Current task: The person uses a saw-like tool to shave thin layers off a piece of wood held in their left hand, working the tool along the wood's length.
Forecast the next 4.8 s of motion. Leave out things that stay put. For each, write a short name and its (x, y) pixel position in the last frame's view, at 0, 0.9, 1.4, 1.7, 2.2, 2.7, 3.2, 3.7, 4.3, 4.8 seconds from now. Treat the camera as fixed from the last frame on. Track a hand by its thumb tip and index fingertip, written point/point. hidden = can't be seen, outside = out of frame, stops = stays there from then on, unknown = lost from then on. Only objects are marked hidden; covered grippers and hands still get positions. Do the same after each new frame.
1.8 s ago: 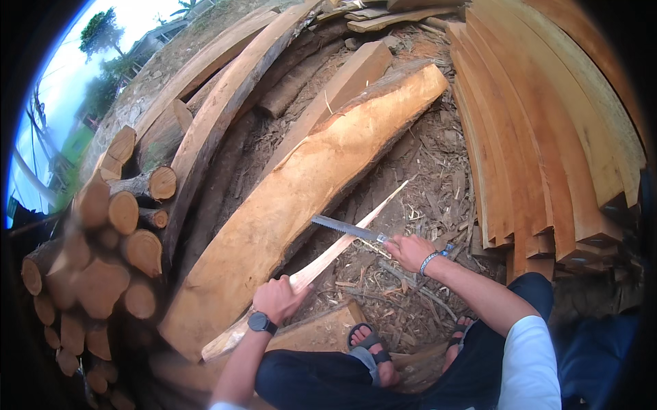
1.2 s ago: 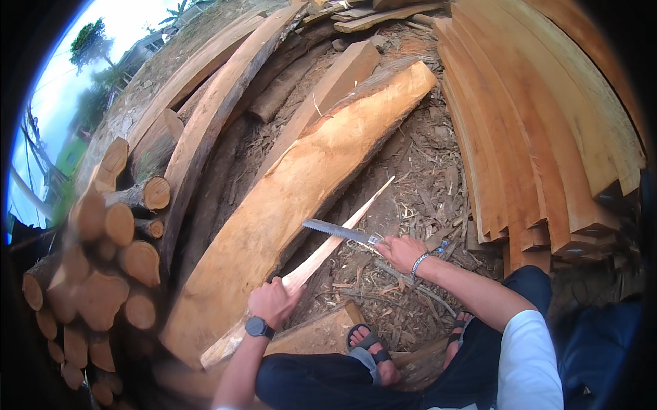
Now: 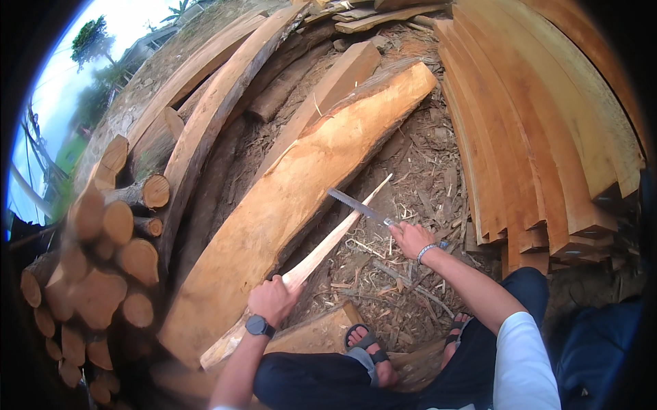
pale tapered wooden stick: (300, 273) (302, 268) (302, 271) (302, 268) (301, 271) (300, 267) (295, 258) (294, 258) (294, 264) (295, 276)
hand saw with long wooden handle: (375, 215) (344, 241) (356, 224) (353, 225) (356, 226) (361, 215) (338, 225) (344, 217) (360, 211) (365, 228)
left hand: (303, 284)/(276, 292) (306, 281)/(279, 288) (306, 284)/(280, 293) (305, 283)/(280, 293) (305, 284)/(279, 293) (304, 280)/(276, 287) (298, 274)/(270, 282) (296, 274)/(269, 280) (296, 277)/(270, 284) (302, 285)/(275, 294)
right hand: (384, 236)/(395, 238) (370, 249)/(385, 250) (378, 233)/(393, 238) (376, 235)/(390, 240) (374, 240)/(389, 243) (378, 227)/(392, 232) (364, 232)/(383, 234) (362, 232)/(381, 233) (373, 228)/(389, 234) (381, 242)/(395, 248)

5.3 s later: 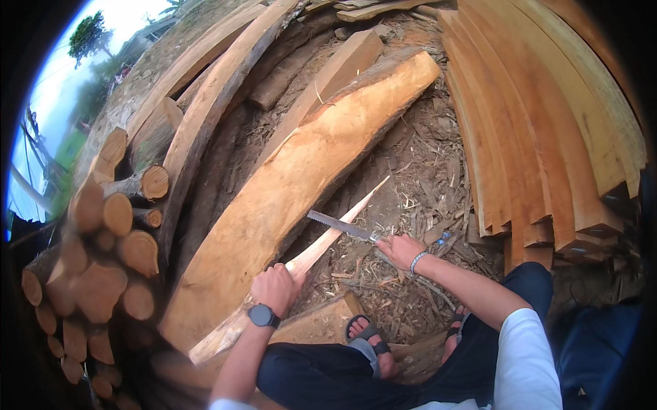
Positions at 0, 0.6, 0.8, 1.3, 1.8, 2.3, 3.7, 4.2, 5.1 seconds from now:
pale tapered wooden stick: (300, 265) (299, 267) (300, 268) (298, 267) (300, 264) (296, 253) (293, 235) (295, 258) (299, 256)
hand saw with long wooden handle: (359, 233) (354, 241) (375, 220) (352, 237) (364, 221) (344, 211) (345, 222) (342, 230) (355, 224)
left hand: (304, 275)/(279, 280) (305, 275)/(280, 280) (305, 275)/(280, 280) (303, 274)/(278, 280) (303, 275)/(278, 278) (298, 269)/(276, 271) (300, 250)/(275, 250) (307, 264)/(278, 266) (307, 267)/(279, 269)
right hand: (380, 241)/(393, 246) (375, 248)/(391, 253) (386, 236)/(400, 245) (379, 241)/(393, 246) (378, 235)/(393, 241) (366, 227)/(384, 227) (368, 231)/(372, 216) (369, 231)/(384, 228) (380, 225)/(397, 228)

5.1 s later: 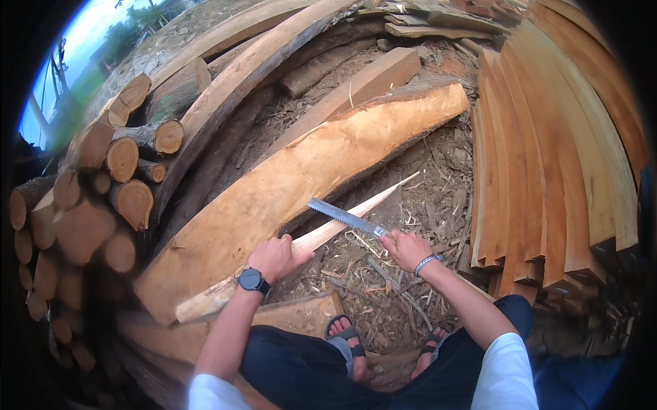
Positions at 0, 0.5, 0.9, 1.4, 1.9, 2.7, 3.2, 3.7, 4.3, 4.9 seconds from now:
hand saw with long wooden handle: (364, 225) (386, 209) (364, 231) (403, 202) (374, 220) (350, 238) (388, 210) (382, 215) (380, 216) (357, 233)
right hand: (389, 232)/(402, 239) (397, 228)/(408, 236) (389, 238)/(400, 245) (408, 222)/(416, 231) (389, 237)/(401, 243) (379, 245)/(392, 251) (397, 230)/(406, 238) (394, 234)/(405, 241) (394, 231)/(405, 239) (382, 243)/(395, 249)

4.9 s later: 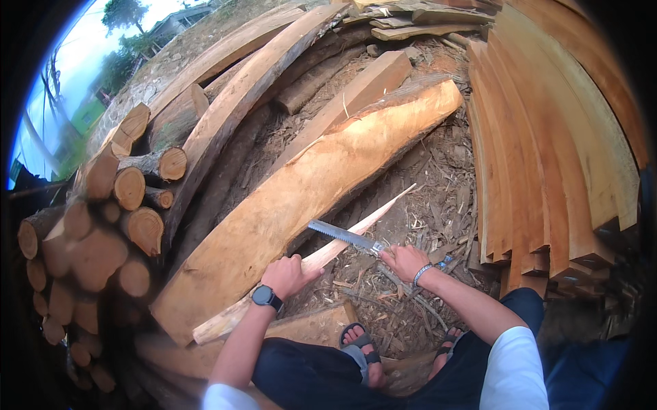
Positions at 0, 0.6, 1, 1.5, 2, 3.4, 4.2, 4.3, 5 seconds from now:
pale tapered wooden stick: (312, 262) (313, 262) (319, 260) (321, 259) (321, 254) (328, 234) (329, 237) (326, 238) (331, 239)
hand saw with long wooden handle: (361, 242) (378, 226) (366, 233) (384, 217) (391, 210) (403, 179) (405, 184) (388, 196) (411, 182)
left hand: (323, 271)/(294, 271) (322, 270)/(294, 275) (319, 273)/(299, 287) (320, 271)/(305, 286) (320, 269)/(300, 281) (312, 268)/(299, 270) stops
right hand: (387, 250)/(401, 254) (393, 241)/(406, 247) (390, 242)/(402, 244) (400, 230)/(412, 236) (400, 231)/(413, 236) (414, 201)/(424, 210) (419, 203)/(428, 212) (407, 215)/(417, 221) (415, 208)/(424, 217)

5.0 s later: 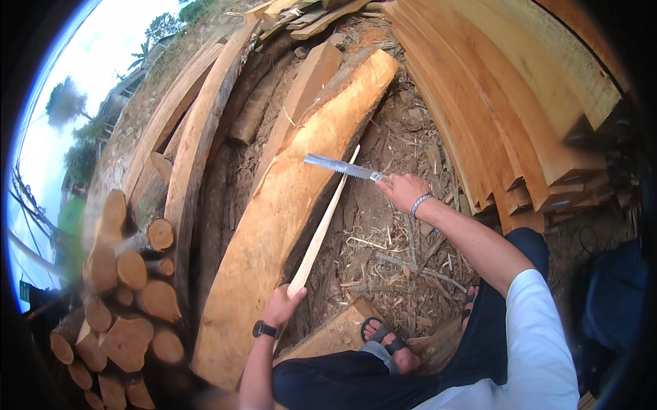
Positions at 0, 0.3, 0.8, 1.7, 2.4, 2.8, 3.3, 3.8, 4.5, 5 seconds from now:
pale tapered wooden stick: (311, 253) (307, 251) (298, 252) (301, 264) (302, 266) (301, 270) (301, 271) (303, 267) stops
hand saw with long wooden handle: (359, 171) (336, 210) (335, 218) (328, 242) (343, 211) (337, 224) (339, 219) (349, 200) (339, 219) (341, 219)
left hand: (304, 289)/(293, 293) (305, 286)/(294, 289) (302, 281)/(284, 288) (304, 284)/(282, 291) (305, 283)/(283, 293) (307, 285)/(283, 294) (310, 278)/(292, 289) (311, 275)/(294, 284) (308, 271)/(290, 280) (308, 269)/(291, 278)
right hand: (371, 195)/(387, 198) (358, 220)/(376, 219) (356, 229)/(374, 227) (353, 240)/(371, 237) (364, 221)/(382, 221) (361, 227)/(380, 228) (360, 225)/(379, 223) (370, 212)/(387, 212) (365, 222)/(383, 219) (368, 222)/(384, 219)

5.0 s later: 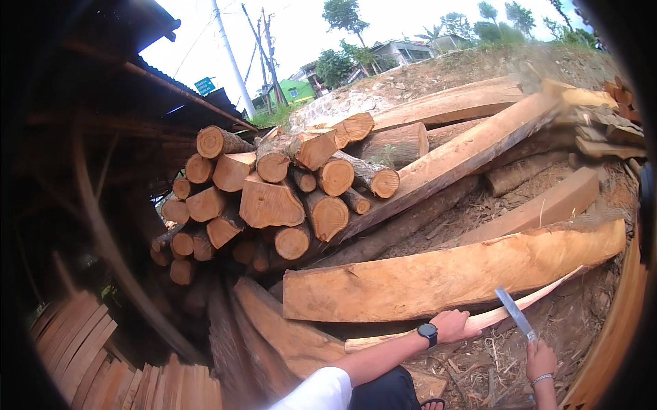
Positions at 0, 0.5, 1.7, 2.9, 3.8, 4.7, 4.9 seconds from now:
hand saw with long wooden handle: (523, 324) (543, 317) (521, 322) (535, 319) (511, 330) (536, 319) (501, 334)
right hand: (532, 344)/(537, 353) (545, 341)/(548, 351) (528, 342)/(533, 352) (533, 341)/(536, 353) (523, 347)/(527, 359) (538, 337)/(538, 351) (514, 349)/(520, 360)

